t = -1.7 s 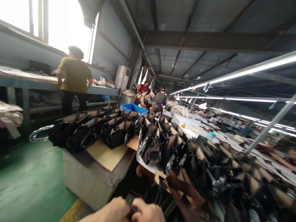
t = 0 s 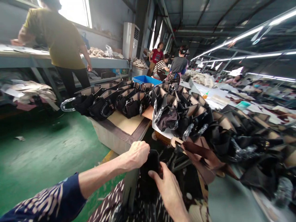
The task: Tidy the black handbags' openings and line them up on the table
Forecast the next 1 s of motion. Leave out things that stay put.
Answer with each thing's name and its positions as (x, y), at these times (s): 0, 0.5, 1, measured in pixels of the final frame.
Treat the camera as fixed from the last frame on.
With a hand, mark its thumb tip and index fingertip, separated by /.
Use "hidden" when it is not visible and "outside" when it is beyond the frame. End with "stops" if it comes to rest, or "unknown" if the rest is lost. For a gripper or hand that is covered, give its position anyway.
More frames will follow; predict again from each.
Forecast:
black handbag: (146, 181) (147, 183) (161, 162)
left hand: (149, 153)/(144, 156) (144, 153)/(142, 154) (151, 161)/(151, 163)
right hand: (154, 170)/(156, 164) (165, 169)/(163, 177) (186, 154)/(184, 141)

